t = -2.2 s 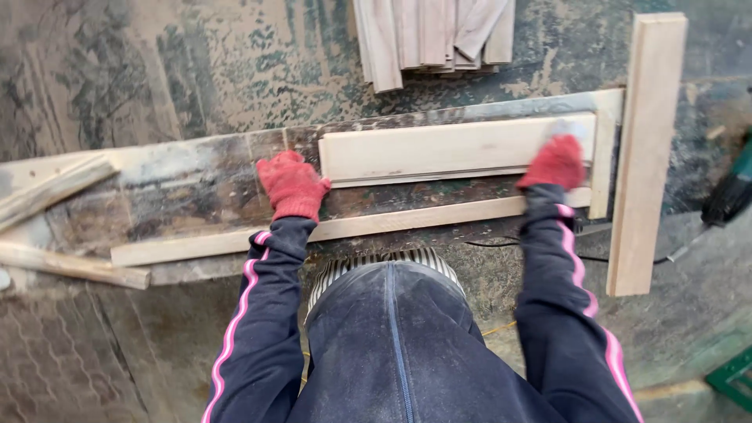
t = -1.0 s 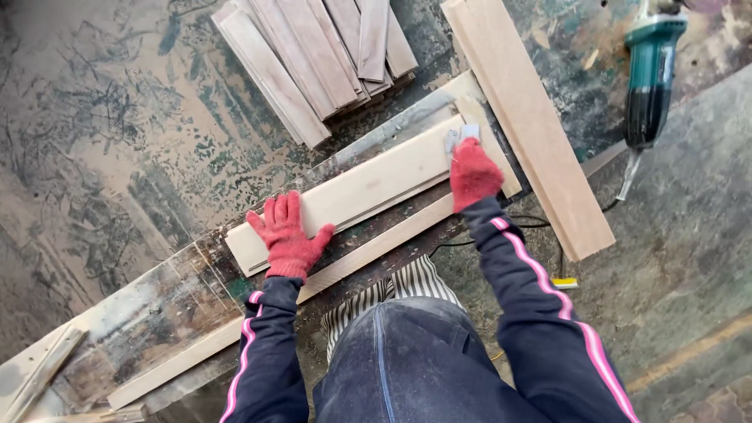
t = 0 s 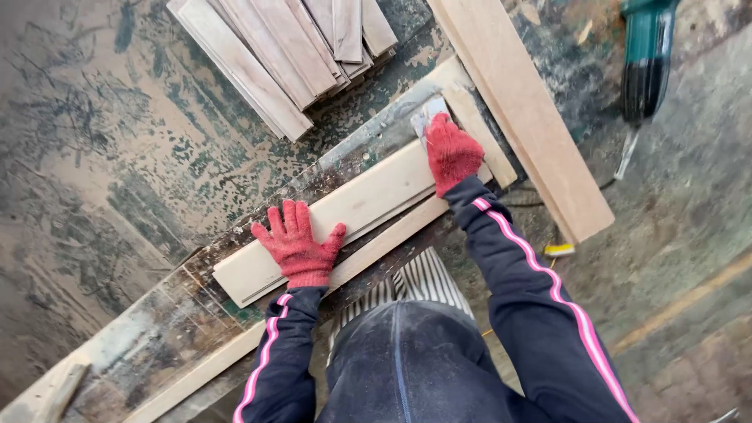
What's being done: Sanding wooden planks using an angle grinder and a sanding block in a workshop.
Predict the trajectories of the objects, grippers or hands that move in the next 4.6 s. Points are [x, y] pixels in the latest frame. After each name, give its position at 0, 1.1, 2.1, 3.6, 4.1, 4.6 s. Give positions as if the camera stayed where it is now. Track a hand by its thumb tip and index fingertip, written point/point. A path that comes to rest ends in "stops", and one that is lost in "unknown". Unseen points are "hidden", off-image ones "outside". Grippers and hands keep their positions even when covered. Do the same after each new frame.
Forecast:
pale grooved wooden plank: [341, 215] [446, 248] [646, 252] [414, 140] stops
tan grooved wooden plank: [517, 106] [517, 106] [517, 106] [517, 106] [381, 123] [321, 195]
small white-blue sanding block: [429, 118] [465, 142] stops
left hand: [343, 222]/[302, 200] [387, 289]/[367, 268] [554, 130]/[530, 88] [507, 146]/[494, 78] [419, 140]/[387, 101] [290, 357]/[276, 352]
right hand: [430, 130]/[444, 117] [389, 319]/[399, 293] [609, 267]/[611, 270] [542, 179]/[538, 178] [433, 245]/[412, 232] [426, 231]/[421, 218]

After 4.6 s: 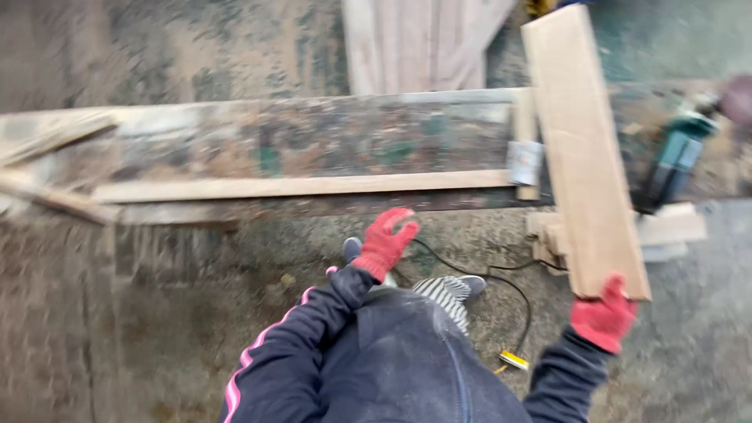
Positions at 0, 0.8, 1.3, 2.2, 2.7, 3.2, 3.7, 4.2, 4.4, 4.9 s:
tan grooved wooden plank: [585, 153] [399, 150] [352, 133] [357, 126] [342, 121] [348, 132] [358, 129] stops
green angle grinder: [679, 150] hidden hidden hidden hidden outside outside [580, 139] [446, 106] [380, 131]
left hand: [417, 228]/[413, 215] [411, 171]/[412, 173] [356, 123]/[355, 105] [409, 157]/[417, 112] [398, 158]/[411, 112] [456, 160]/[455, 131] [567, 173]/[577, 144] [667, 263]/[683, 259] [432, 226]/[478, 237] [284, 256]/[359, 260]
right hand: [616, 285]/[624, 273] [497, 168]/[519, 165] [438, 146]/[469, 120] [398, 358]/[393, 358] [530, 365]/[539, 369] outside outside [605, 286]/[671, 300] [412, 286]/[450, 259] [289, 295]/[337, 257]

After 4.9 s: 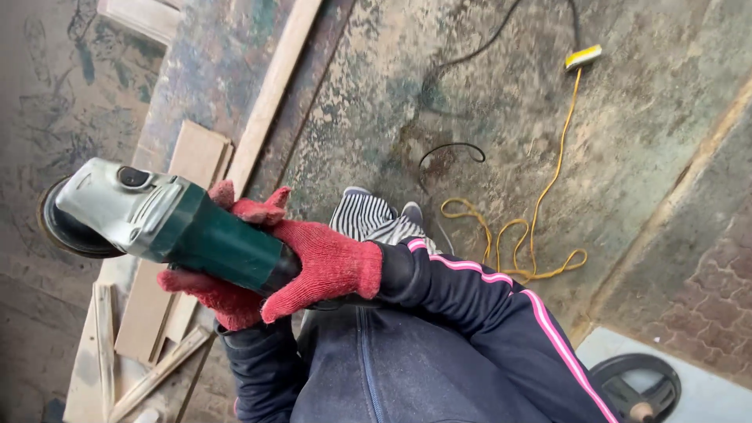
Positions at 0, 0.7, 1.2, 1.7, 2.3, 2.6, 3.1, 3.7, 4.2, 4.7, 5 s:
green angle grinder: [194, 233] [191, 283] [142, 279] [159, 256] [168, 223] [199, 221] [184, 277] [175, 275] [161, 297] [163, 302] [160, 309]
left hand: [167, 290]/[230, 184] [181, 322]/[218, 249] [121, 290]/[156, 242] [147, 266]/[170, 225] [200, 210]/[192, 192] [220, 212]/[224, 200] [177, 281]/[188, 268] [163, 285]/[183, 270] [146, 299]/[176, 279] [154, 304]/[178, 285] [157, 305]/[182, 287]
right hand: [269, 321]/[251, 247] [241, 360]/[233, 296] [159, 361]/[165, 303] [178, 334]/[194, 272] [213, 286]/[204, 236] [250, 275]/[249, 230] [231, 314]/[229, 269] [225, 308]/[222, 267] [203, 334]/[205, 292] [207, 339]/[208, 300] [201, 353]/[202, 313]

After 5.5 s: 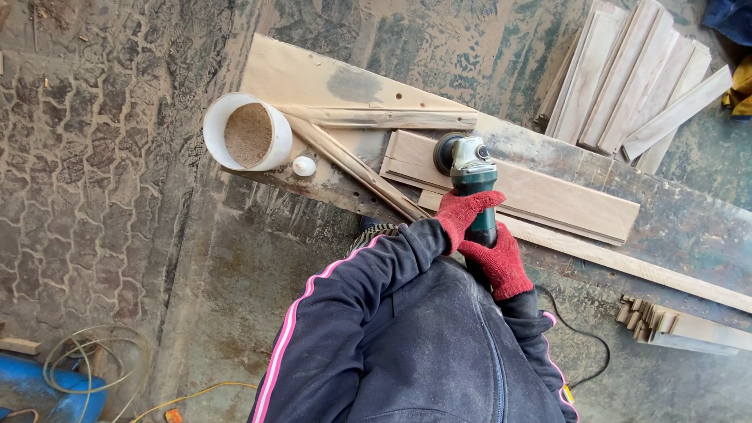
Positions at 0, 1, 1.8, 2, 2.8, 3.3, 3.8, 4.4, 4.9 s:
green angle grinder: [474, 186] [494, 193] [468, 186] [502, 194] [468, 186] [341, 124] [400, 142] [428, 190] [456, 188]
left hand: [504, 198]/[481, 194] [517, 207]/[497, 200] [495, 194]/[471, 190] [529, 208]/[505, 200] [474, 199]/[480, 209] [358, 137]/[360, 139] [387, 189]/[399, 164] [459, 202]/[435, 194] [489, 205]/[464, 199]
right hand: [450, 245]/[476, 232] [466, 250]/[492, 238] [450, 245]/[474, 224] [473, 250]/[497, 236] [445, 241]/[463, 225] [344, 204]/[352, 155] [391, 219]/[408, 179] [414, 247]/[444, 222] [434, 247]/[460, 230]

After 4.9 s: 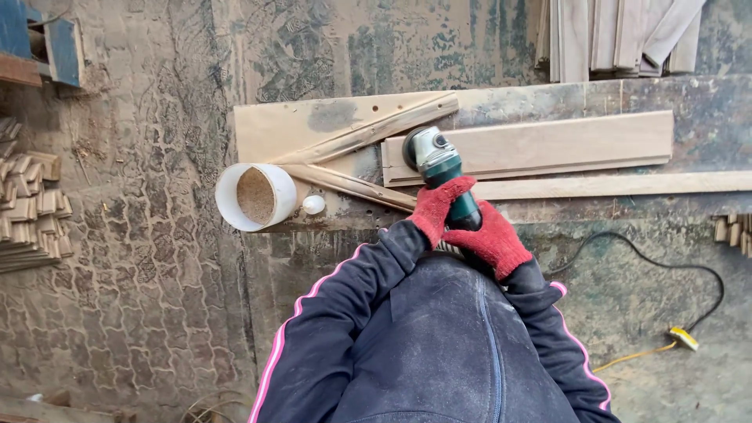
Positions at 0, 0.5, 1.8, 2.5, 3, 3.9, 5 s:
green angle grinder: [443, 174] [442, 171] [432, 170] [491, 161] [432, 174] [460, 167] [431, 195]
left hand: [477, 179]/[457, 180] [468, 175]/[452, 176] [463, 171]/[449, 177] [522, 168]/[504, 169] [462, 179]/[448, 179] [492, 180]/[476, 175] [464, 203]/[452, 205]
right hand: [440, 238]/[465, 212] [439, 235]/[463, 206] [436, 233]/[458, 205] [471, 225]/[497, 210] [434, 238]/[458, 213] [450, 233]/[475, 213] [441, 257]/[461, 227]

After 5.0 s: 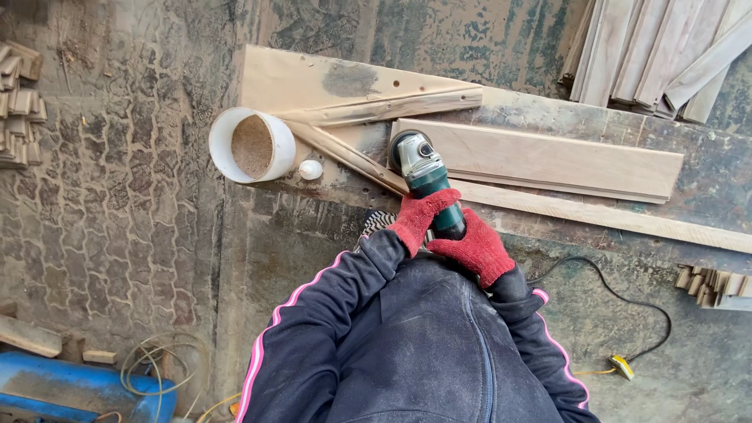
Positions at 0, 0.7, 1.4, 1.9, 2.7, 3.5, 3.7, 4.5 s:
green angle grinder: [429, 182] [430, 165] [433, 157] [427, 160] [435, 163] [488, 160] [470, 159] [472, 157]
left hand: [461, 197]/[448, 197] [450, 167]/[446, 167] [456, 155]/[450, 159] [455, 159]/[446, 162] [458, 165]/[452, 166] [508, 166]/[498, 165] [493, 165]/[483, 163] [499, 162]/[487, 163]
right hand: [424, 246]/[450, 220] [411, 226]/[441, 203] [417, 220]/[447, 203] [415, 222]/[445, 202] [422, 226]/[449, 206] [451, 219]/[479, 213] [441, 222]/[469, 212] [447, 225]/[475, 211]

